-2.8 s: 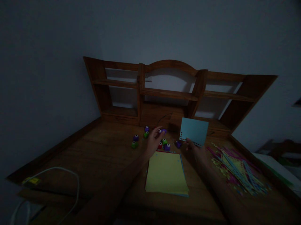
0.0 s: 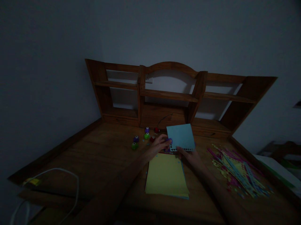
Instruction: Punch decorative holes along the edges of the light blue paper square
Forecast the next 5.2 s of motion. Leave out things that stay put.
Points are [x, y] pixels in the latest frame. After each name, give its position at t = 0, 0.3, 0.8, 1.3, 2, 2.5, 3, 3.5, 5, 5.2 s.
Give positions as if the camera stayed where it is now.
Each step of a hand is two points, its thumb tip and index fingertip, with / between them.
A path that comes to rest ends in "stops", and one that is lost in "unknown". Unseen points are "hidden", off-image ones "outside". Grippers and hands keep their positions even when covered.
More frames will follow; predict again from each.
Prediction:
left hand: [170, 141]/[170, 140] [172, 142]/[172, 141] [173, 144]/[172, 144] [174, 144]/[173, 143] [173, 145]/[173, 143] [173, 144]/[173, 143] [174, 145]/[174, 143] [173, 144]/[174, 143] [175, 145]/[173, 145] [176, 145]/[173, 144]

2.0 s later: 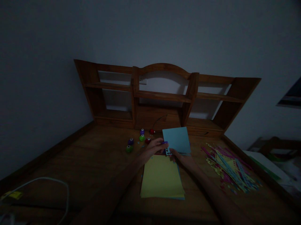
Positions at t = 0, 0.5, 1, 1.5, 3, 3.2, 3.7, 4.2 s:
left hand: [168, 145]/[168, 144] [168, 145]/[168, 143] [169, 146]/[169, 144] [168, 145]/[169, 144] [170, 145]/[168, 146] [171, 146]/[168, 145] [169, 144]/[168, 142] [163, 139]/[164, 140]

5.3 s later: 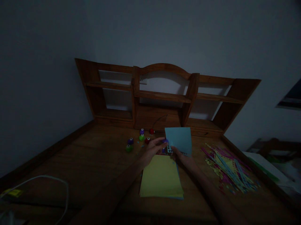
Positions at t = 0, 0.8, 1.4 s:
left hand: [168, 143]/[167, 139] [168, 143]/[167, 143] [168, 143]/[168, 145]

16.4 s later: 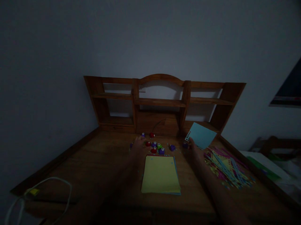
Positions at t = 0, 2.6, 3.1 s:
left hand: [151, 147]/[149, 142] [152, 143]/[157, 138] [149, 141]/[154, 137]

